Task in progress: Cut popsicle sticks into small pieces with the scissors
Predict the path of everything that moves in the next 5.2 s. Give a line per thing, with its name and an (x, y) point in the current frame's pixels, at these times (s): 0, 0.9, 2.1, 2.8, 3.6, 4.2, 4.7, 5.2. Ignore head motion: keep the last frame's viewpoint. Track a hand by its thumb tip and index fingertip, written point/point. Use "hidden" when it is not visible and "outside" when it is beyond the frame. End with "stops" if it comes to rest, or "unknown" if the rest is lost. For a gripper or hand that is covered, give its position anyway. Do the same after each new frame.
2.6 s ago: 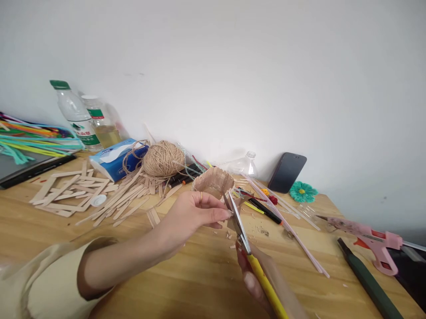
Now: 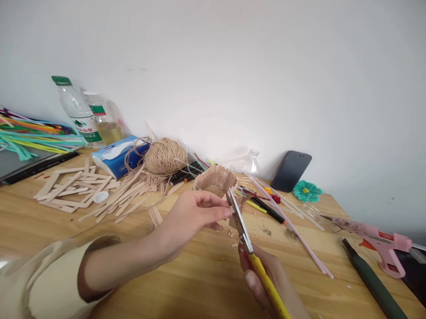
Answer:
left hand: (237, 211)/(231, 211) (234, 210)/(228, 209) (235, 212)/(229, 208) (232, 211)/(228, 208) (228, 212)/(214, 206) (229, 211)/(212, 205) (229, 215)/(225, 214) (229, 212)/(226, 214)
right hand: (242, 271)/(239, 274) (247, 262)/(246, 269) (243, 274)/(232, 256) (239, 273)/(233, 257) (239, 271)/(236, 267) (236, 265)/(243, 271) (235, 266)/(243, 271) (244, 272)/(234, 269)

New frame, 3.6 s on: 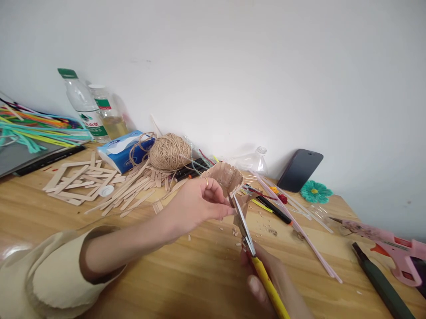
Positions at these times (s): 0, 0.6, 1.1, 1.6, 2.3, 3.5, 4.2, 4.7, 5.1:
left hand: (236, 212)/(221, 205) (236, 211)/(218, 204) (236, 214)/(232, 214) (237, 212)/(233, 214) (239, 211)/(236, 213) (235, 214)/(233, 214) (236, 215)/(233, 215) (237, 218)/(233, 219) (237, 219)/(234, 221)
right hand: (247, 274)/(242, 267) (244, 267)/(249, 272) (242, 267)/(249, 272) (252, 275)/(240, 270) (244, 271)/(234, 251) (242, 266)/(247, 273) (241, 267)/(248, 274) unknown

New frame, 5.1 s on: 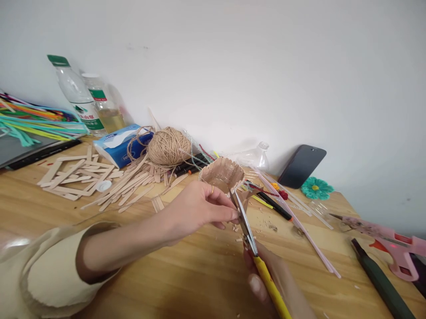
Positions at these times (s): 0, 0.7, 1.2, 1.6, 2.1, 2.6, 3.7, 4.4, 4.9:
scissors with red and yellow handles: (254, 253) (257, 255) (258, 254) (262, 249) (280, 266) (305, 277) (319, 220) (328, 223) (328, 224)
small popsicle stick piece: (238, 214) (239, 217) (241, 216) (240, 210) (236, 230) hidden hidden hidden hidden
left hand: (239, 216)/(236, 218) (240, 219)/(237, 220) (242, 220)/(239, 220) (240, 210)/(238, 213) (236, 233)/(234, 235) (205, 253)/(209, 260) (189, 228)/(191, 235) (196, 228)/(194, 241) (224, 227)/(233, 230)
right hand: (248, 272)/(241, 268) (246, 272)/(255, 277) (245, 270)/(262, 278) (258, 273)/(253, 278) (272, 286)/(280, 296) (288, 288)/(305, 303) (321, 221)/(294, 234) (324, 222)/(302, 237) (328, 228)/(300, 234)

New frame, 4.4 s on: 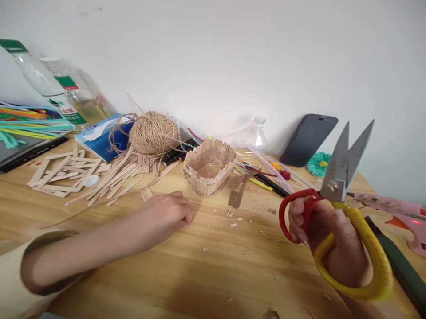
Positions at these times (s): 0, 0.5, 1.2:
left hand: (186, 216)/(184, 229) (216, 213)/(226, 215) (202, 207)/(205, 212)
right hand: (326, 202)/(299, 220) (333, 207)/(299, 216) (335, 205)/(303, 217)

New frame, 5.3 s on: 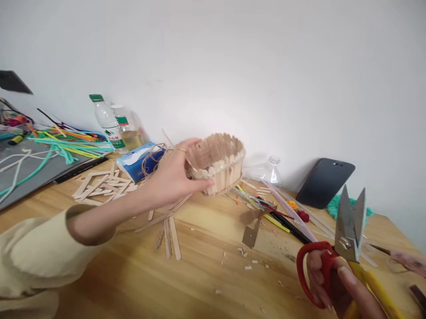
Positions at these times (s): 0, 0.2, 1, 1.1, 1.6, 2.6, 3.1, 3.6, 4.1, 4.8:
scissors with red and yellow handles: (346, 257) (347, 258) outside outside outside outside outside outside (315, 278) (298, 254)
popsicle stick basket: (215, 164) (203, 149) (209, 200) (215, 205) (219, 196) stops
small popsicle stick piece: hidden hidden hidden hidden hidden hidden hidden (247, 257) (258, 230) (261, 240)
left hand: (211, 180)/(202, 142) (200, 162)/(188, 122) (199, 209)/(211, 182) (204, 212)/(217, 186) (233, 250)/(261, 254) (259, 226)/(271, 233) (238, 243)/(244, 252) (243, 252)/(248, 257) (258, 234)/(258, 225) (258, 239)/(262, 238)
right hand: (334, 262)/(319, 280) (333, 257)/(318, 278) outside/(408, 292) outside outside outside/(423, 309) outside/(404, 305) (408, 282)/(378, 289) (305, 292)/(304, 308) (264, 264)/(265, 261)

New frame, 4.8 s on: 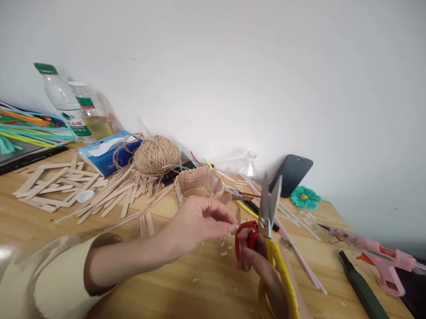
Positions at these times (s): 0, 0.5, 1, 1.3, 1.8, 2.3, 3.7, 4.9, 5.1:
scissors with red and yellow handles: (266, 237) (270, 243) (262, 239) (259, 240) (258, 241) (255, 240) (254, 249) (245, 254) (247, 254)
small popsicle stick piece: (236, 228) (239, 246) (237, 250) (234, 251) (232, 251) (232, 255) (230, 218) (228, 214) (229, 214)
left hand: (233, 227)/(237, 225) (237, 248)/(242, 248) (241, 252)/(238, 248) (238, 255)/(234, 249) (227, 254)/(229, 257) (234, 257)/(233, 253) (233, 218)/(229, 216) (229, 217)/(219, 209) (231, 215)/(222, 210)
right hand: (238, 248)/(239, 245) (238, 244)/(244, 259) (235, 248)/(241, 258) (232, 249)/(238, 259) (232, 250)/(239, 263) (232, 251)/(238, 265) (237, 262)/(244, 275) (227, 263)/(237, 271) (233, 263)/(241, 272)

